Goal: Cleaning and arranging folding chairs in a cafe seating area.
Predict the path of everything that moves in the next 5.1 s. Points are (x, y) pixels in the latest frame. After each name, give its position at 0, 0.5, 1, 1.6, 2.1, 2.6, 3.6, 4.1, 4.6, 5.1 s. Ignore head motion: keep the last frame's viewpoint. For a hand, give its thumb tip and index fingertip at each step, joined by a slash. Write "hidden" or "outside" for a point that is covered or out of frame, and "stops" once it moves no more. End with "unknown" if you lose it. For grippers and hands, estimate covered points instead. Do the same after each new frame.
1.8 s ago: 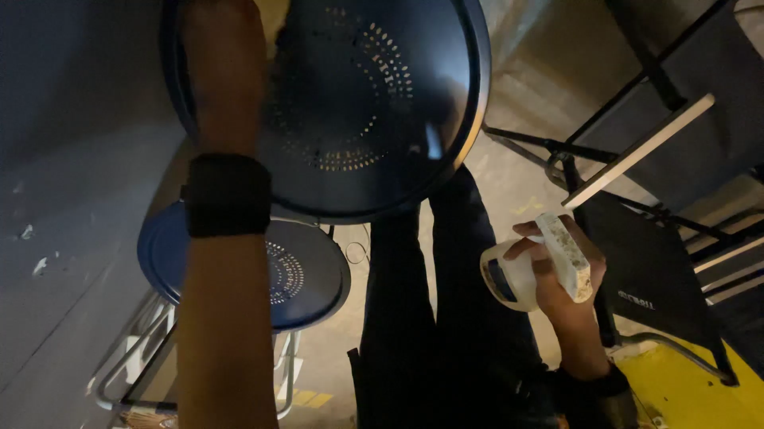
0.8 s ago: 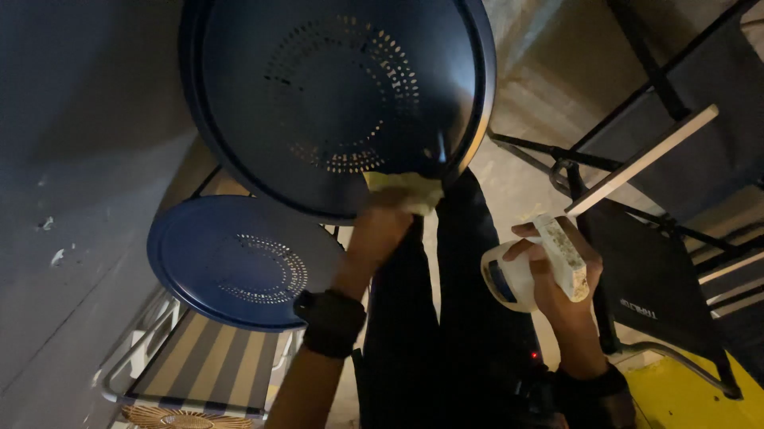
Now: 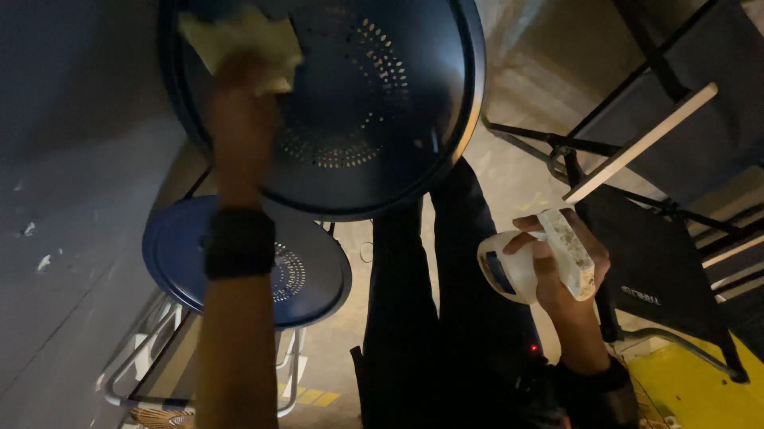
yellow cleaning cloth: (242, 48) (346, 188) (295, 100) (368, 57) (411, 167) (323, 20) (332, 205) (225, 149) (342, 187) (394, 99)
left hand: (260, 88)/(261, 60) (361, 209)/(361, 195) (279, 105)/(270, 82) (393, 100)/(400, 78) (413, 190)/(424, 167) (366, 50)/(363, 39) (333, 239)/(345, 222) (213, 160)/(209, 150) (361, 196)/(359, 191) (379, 112)/(375, 100)
right hand: (542, 238)/(531, 219) (535, 239)/(526, 218) (526, 235)/(518, 221) (526, 234)/(517, 216) (531, 228)/(523, 212) (542, 230)/(535, 213) (549, 240)/(551, 212) (544, 237)/(542, 214) (537, 238)/(535, 218) (542, 244)/(538, 221)

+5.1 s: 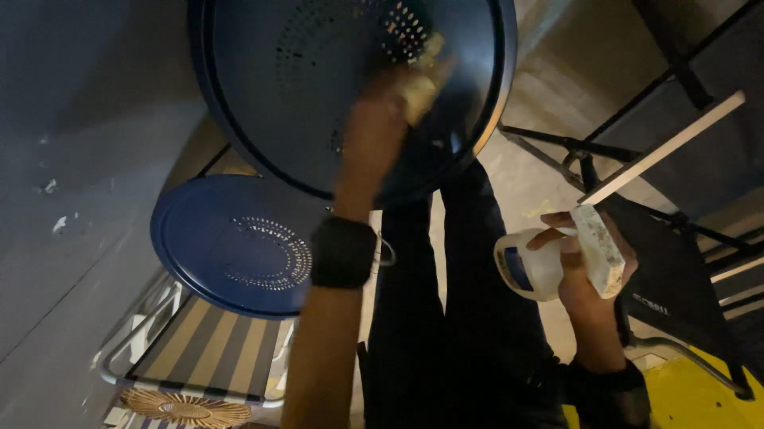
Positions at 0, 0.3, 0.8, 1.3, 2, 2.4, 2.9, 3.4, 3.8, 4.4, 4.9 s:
yellow cleaning cloth: (419, 86) (267, 41) (291, 225) (298, 293) (258, 350) (262, 352) (263, 356) (266, 363) (265, 364) (263, 355) (262, 345)
white spray bottle: (559, 259) (563, 259) (601, 269) (598, 313) (361, 378) (362, 383) (330, 367) (283, 377) (297, 371) (348, 324) (377, 294)
left hand: (403, 98)/(399, 86) (267, 74)/(258, 39) (288, 253)/(263, 240) (293, 316)/(268, 308) (261, 368)/(245, 360) (264, 369)/(249, 360) (265, 375)/(250, 366) (267, 379)/(255, 373) (266, 381)/(254, 373) (264, 371)/(250, 365) (262, 363)/(249, 355)
right hand: (567, 236)/(563, 213) (570, 236)/(565, 215) (578, 256)/(573, 225) (543, 287)/(531, 260) (348, 367)/(345, 352) (351, 369)/(350, 366) (321, 356)/(318, 354) (279, 379)/(270, 373) (292, 373)/(287, 367) (344, 326)/(346, 323) (362, 287)/(363, 283)

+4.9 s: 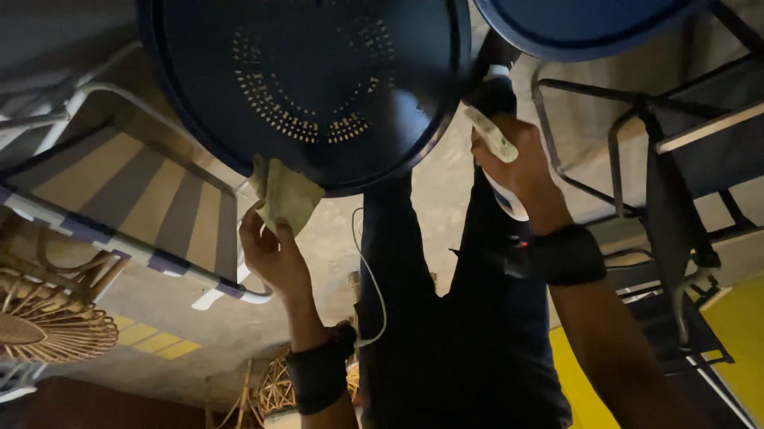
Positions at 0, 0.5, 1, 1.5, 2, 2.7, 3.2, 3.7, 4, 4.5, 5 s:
yellow cleaning cloth: (284, 195) (289, 197) (285, 205) (252, 230) (237, 241) (349, 10) (433, 81) (425, 23) outside outside outside
white spray bottle: (497, 155) (502, 92) (467, 50) (354, 40) (284, 120) (504, 176) (541, 193) (533, 191) (530, 191) (519, 196) (520, 196)
left hand: (279, 221)/(257, 205) (283, 225)/(259, 209) (281, 234)/(257, 220) (251, 259)/(227, 245) (236, 269)/(207, 260) (324, 62)/(329, 18) (434, 106)/(451, 90) (408, 55)/(421, 32) (381, 2)/outside outside outside
right hand: (476, 142)/(479, 138) (480, 67)/(479, 58) (440, 8)/(440, 4) outside (258, 121)/(262, 106) (485, 161)/(487, 147) (536, 176)/(534, 154) (529, 177)/(523, 162) (525, 175)/(516, 154) (510, 174)/(504, 164) (509, 179)/(502, 174)

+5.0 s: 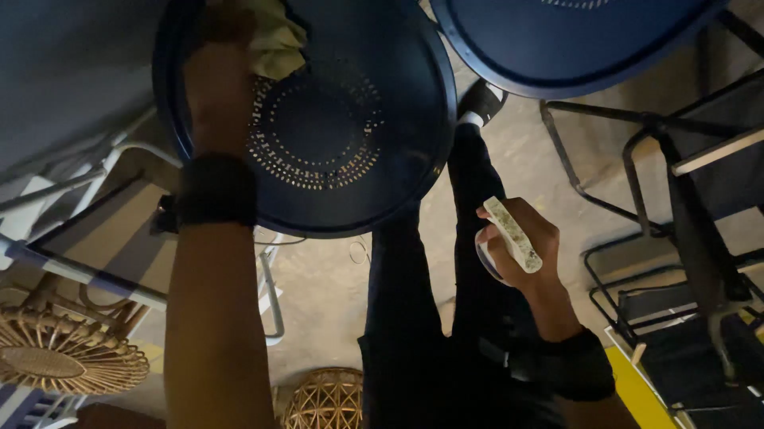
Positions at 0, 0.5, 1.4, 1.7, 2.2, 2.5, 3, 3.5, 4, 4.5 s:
yellow cleaning cloth: (270, 38) (217, 66) (227, 163) (242, 182) (256, 192) (278, 202) (307, 183) (355, 78) (231, 144) (322, 205)
white spray bottle: (505, 243) (501, 244) (494, 250) (492, 248) (489, 249) (490, 250) (520, 249) (529, 252) (530, 250) (518, 250)
left hand: (242, 46)/(243, 18) (222, 99)/(197, 72) (232, 184)/(208, 159) (253, 199)/(229, 178) (272, 206)/(249, 188) (300, 226)/(279, 207) (313, 217)/(293, 193) (335, 95)/(336, 82) (230, 162)/(228, 150) (341, 228)/(318, 211)
right hand: (494, 226)/(486, 222) (490, 226)/(483, 214) (484, 228)/(475, 216) (481, 227)/(472, 214) (481, 231)/(470, 219) (480, 232)/(469, 217) (512, 227)/(499, 211) (521, 232)/(513, 212) (521, 229)/(512, 211) (508, 230)/(501, 212)

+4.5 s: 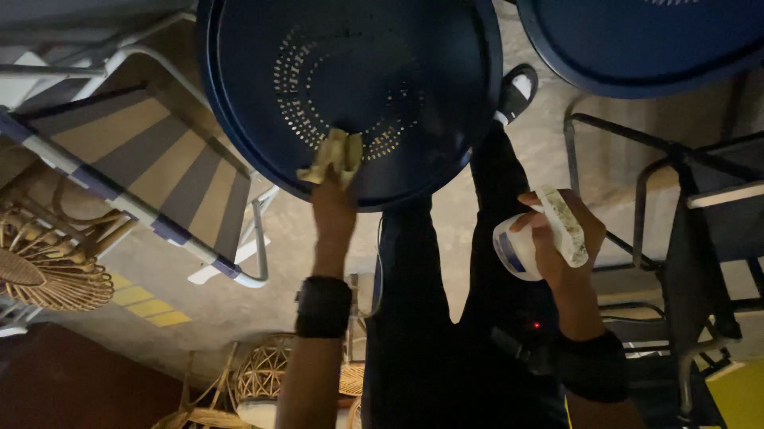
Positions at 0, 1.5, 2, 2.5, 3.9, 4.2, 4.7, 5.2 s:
yellow cleaning cloth: (334, 158) (466, 19) (448, 163) (421, 16) (256, 142) (283, 171) (353, 203) (461, 129)
white spray bottle: (538, 238) (604, 235) (619, 238) (627, 242) (565, 240) (564, 236) (579, 224) (604, 224)
left hand: (348, 187)/(329, 163) (472, 40)/(456, 21) (444, 156)/(440, 145) (397, 14)/outside (253, 167)/(239, 152) (285, 190)/(272, 179) (358, 218)/(348, 207) (445, 143)/(440, 133)
right hand: (533, 215)/(528, 197) (607, 207)/(606, 192) (627, 219)/(623, 197) (633, 225)/(632, 198) (537, 234)/(537, 216) (545, 237)/(544, 220) (563, 211)/(559, 191) (603, 205)/(599, 185)

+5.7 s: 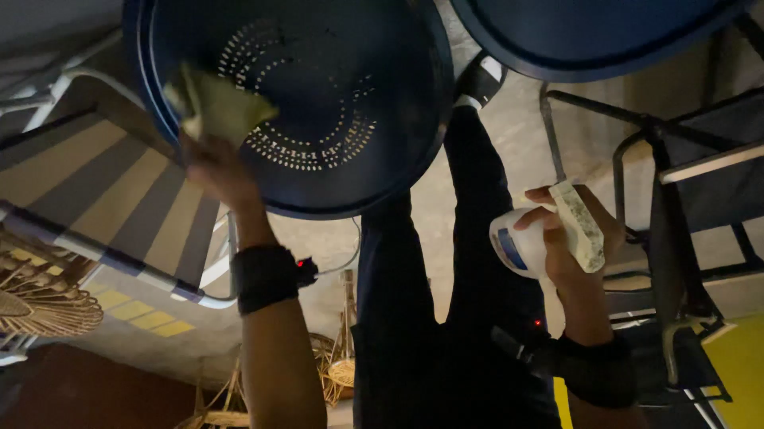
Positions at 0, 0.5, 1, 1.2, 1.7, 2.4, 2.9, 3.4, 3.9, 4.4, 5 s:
yellow cleaning cloth: (216, 106) (286, 108) (352, 106) (235, 106) (221, 181) (334, 200) (232, 172) (263, 178) (293, 195) (304, 170) (419, 126)
white spray bottle: (546, 236) (522, 254) (504, 262) (502, 260) (508, 269) (523, 268) (535, 268) (539, 263) (550, 263) (558, 264) (565, 267)
left hand: (211, 137)/(208, 137) (318, 132)/(303, 108) (333, 128)/(323, 108) (218, 131)/(207, 116) (211, 200)/(193, 185) (321, 215)/(311, 191) (220, 186)/(203, 165) (277, 200)/(248, 177) (297, 217)/(263, 187) (321, 195)/(299, 167) (407, 145)/(402, 104)
right hand: (548, 229)/(529, 189) (567, 259)/(505, 197) (502, 255)/(495, 211) (503, 243)/(508, 213) (515, 243)/(513, 223) (526, 256)/(549, 227) (540, 243)/(547, 221) (547, 242)/(553, 214) (578, 242)/(557, 218) (565, 244)/(575, 217) (573, 249)/(579, 221)

